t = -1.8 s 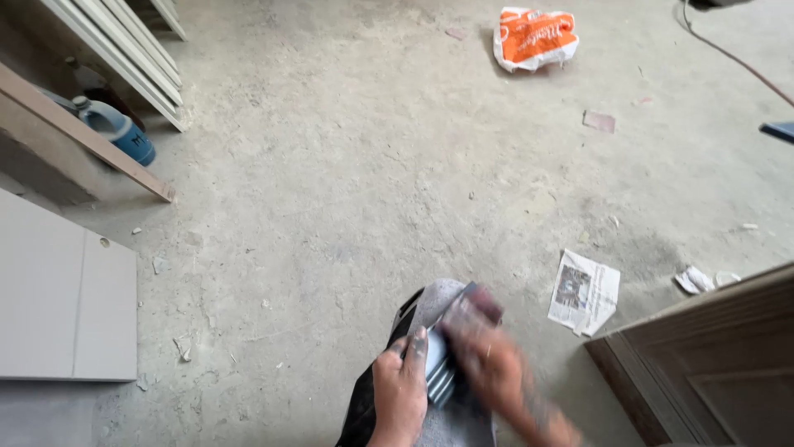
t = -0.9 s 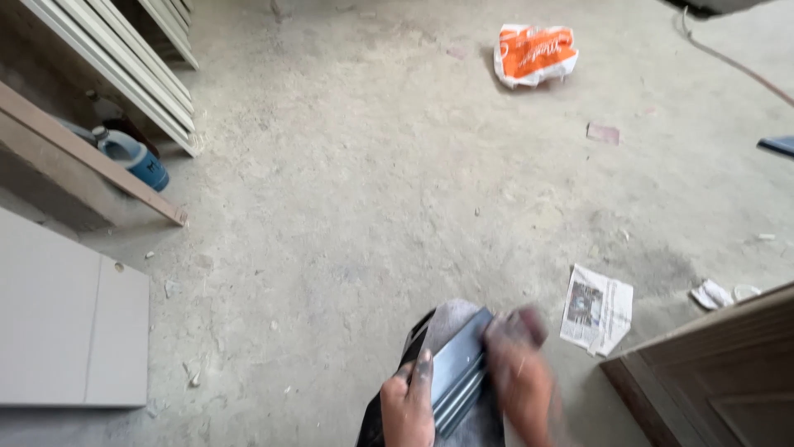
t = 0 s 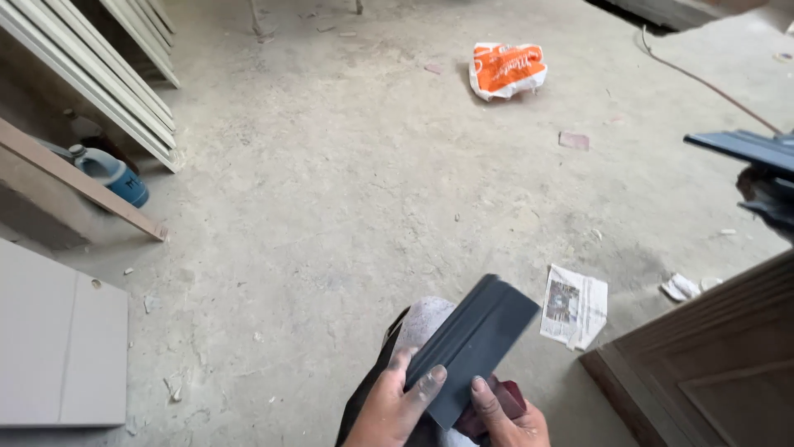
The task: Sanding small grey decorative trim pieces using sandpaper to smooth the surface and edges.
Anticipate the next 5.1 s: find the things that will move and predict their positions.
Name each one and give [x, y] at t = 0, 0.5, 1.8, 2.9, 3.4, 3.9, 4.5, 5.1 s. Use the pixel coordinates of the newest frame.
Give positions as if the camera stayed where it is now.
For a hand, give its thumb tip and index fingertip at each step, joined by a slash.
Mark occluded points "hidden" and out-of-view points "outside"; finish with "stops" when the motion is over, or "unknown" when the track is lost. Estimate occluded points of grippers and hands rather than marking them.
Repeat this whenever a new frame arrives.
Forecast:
short grey trim piece: [473, 348] [422, 357] [421, 357] [428, 358] [430, 355] [435, 363] [434, 367] [436, 372]
folded maroon sandpaper: [496, 405] [438, 395] [468, 335] [482, 346] [517, 318] [498, 332] [457, 391] [455, 380]
left hand: [438, 365]/[442, 348] [399, 366]/[401, 375] [408, 359]/[403, 385] [412, 359]/[411, 366] [410, 357]/[415, 368] [414, 356]/[425, 374] [421, 360]/[405, 395] [422, 360]/[412, 393]
right hand: [474, 383]/[484, 409] [410, 437]/[406, 408] [453, 370]/[443, 344] [466, 377]/[456, 355] [493, 337]/[491, 319] [476, 339]/[468, 327] [432, 386]/[434, 368] [428, 376]/[431, 360]

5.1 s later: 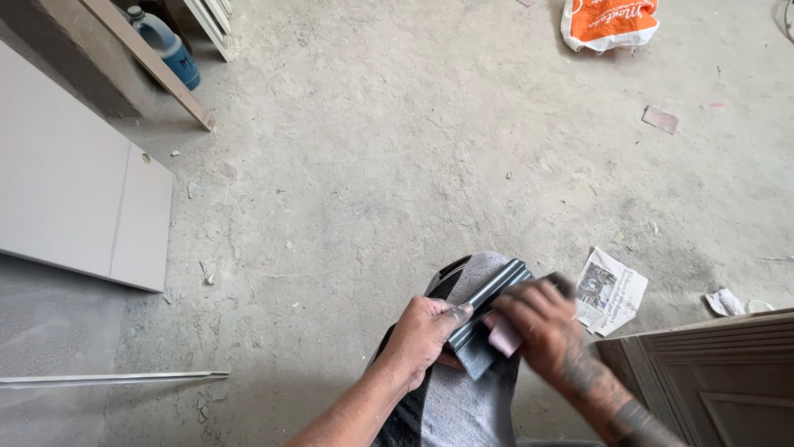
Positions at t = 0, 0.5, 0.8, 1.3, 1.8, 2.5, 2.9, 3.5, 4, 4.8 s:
short grey trim piece: [485, 318] [494, 310] [495, 310] [491, 310] [491, 309] [499, 301] [499, 296] [494, 317] [485, 297] [489, 281]
folded maroon sandpaper: [509, 330] [467, 386] [480, 378] [549, 290] [529, 280] [478, 335] [482, 310] [525, 261] [536, 306] [542, 309]
left hand: [472, 303]/[457, 331] [471, 305]/[437, 328] [469, 304]/[456, 333] [467, 299]/[466, 324] [467, 296]/[457, 323] [463, 298]/[450, 324] [465, 301]/[433, 328] [471, 301]/[436, 328] [475, 262]/[453, 278] [490, 295]/[490, 314]
right hand: [480, 319]/[486, 305] [441, 358]/[453, 347] [457, 347]/[466, 333] [543, 290]/[544, 268] [513, 296]/[512, 272] [470, 336]/[468, 312] [479, 323]/[482, 305] [511, 272]/[518, 280] [537, 314]/[537, 277] [531, 312]/[522, 293]

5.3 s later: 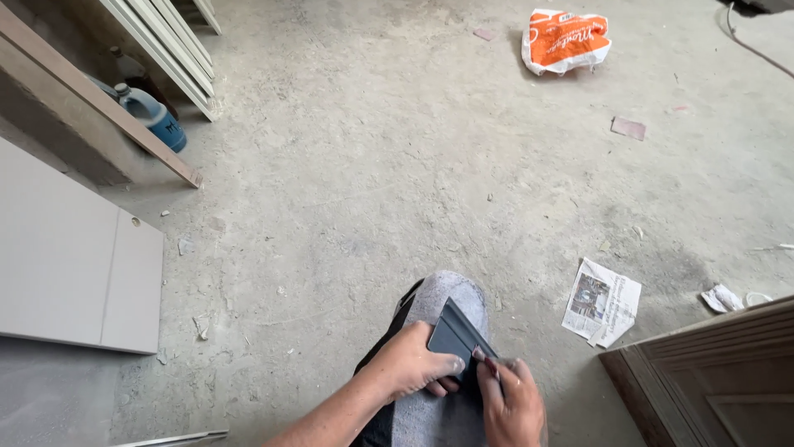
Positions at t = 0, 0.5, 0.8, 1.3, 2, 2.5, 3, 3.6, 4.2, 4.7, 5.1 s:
short grey trim piece: [462, 344] [450, 337] [442, 332] [447, 336] [447, 351] [456, 355] [445, 347] [451, 364] [445, 370] [441, 365] [460, 380]
folded maroon sandpaper: [486, 361] [479, 350] [462, 318] [477, 351] [442, 311] [449, 312] [491, 363] [497, 365] [470, 371] [448, 375] [549, 377]
left hand: [464, 366]/[454, 358] [456, 355]/[457, 357] [458, 351]/[456, 360] [458, 351]/[443, 360] [449, 349]/[447, 324] [455, 348]/[447, 322] [437, 357]/[421, 350] [444, 377]/[447, 385] [445, 401]/[410, 410] [443, 401]/[409, 414] [437, 404]/[433, 404]
right hand: [481, 368]/[476, 350] [472, 346]/[465, 334] [460, 315]/[446, 309] [465, 350]/[464, 330] [452, 326]/[435, 299] [455, 326]/[439, 299] [497, 372]/[494, 347] [487, 363]/[484, 350] [457, 366]/[453, 351] [445, 366]/[437, 352] [541, 369]/[541, 360]

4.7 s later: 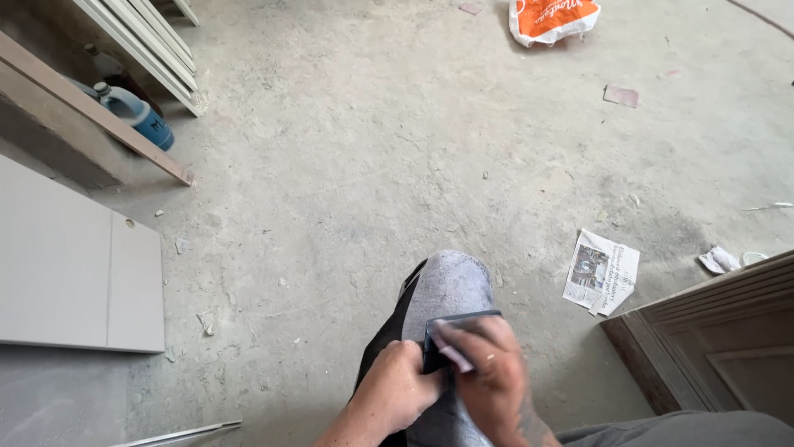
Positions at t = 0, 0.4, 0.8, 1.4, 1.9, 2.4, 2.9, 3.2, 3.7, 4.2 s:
short grey trim piece: [447, 340] [466, 354] [478, 350] [447, 352] [465, 351] [466, 343] [466, 343] [456, 339] [458, 337] [504, 348]
folded maroon sandpaper: [454, 349] [554, 346] [469, 365] [472, 335] [516, 335] [522, 326] [501, 327] [485, 325] [503, 335] [438, 324]
left hand: [451, 375]/[418, 389] [445, 378]/[441, 379] [438, 390]/[431, 391] [444, 379]/[436, 386] [450, 376]/[433, 386] [452, 359]/[448, 359] [457, 363]/[455, 366] [456, 360]/[453, 363] [457, 353]/[455, 352] [446, 362]/[453, 364]
right hand: [450, 341]/[442, 327] [545, 339]/[545, 330] [453, 368]/[452, 331] [472, 361]/[459, 328] [508, 347]/[501, 322] [509, 320]/[505, 317] [499, 326]/[491, 310] [470, 322]/[478, 307] [494, 335]/[498, 317] [431, 340]/[421, 308]

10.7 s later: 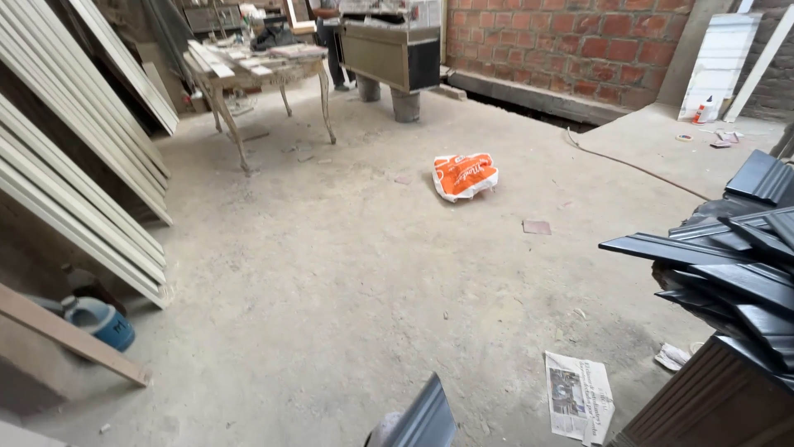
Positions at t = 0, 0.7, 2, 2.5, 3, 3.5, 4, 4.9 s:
long mitred grey trim piece: hidden outside hidden [409, 430] outside outside outside outside
folded maroon sandpaper: hidden outside outside outside outside outside [495, 446] outside

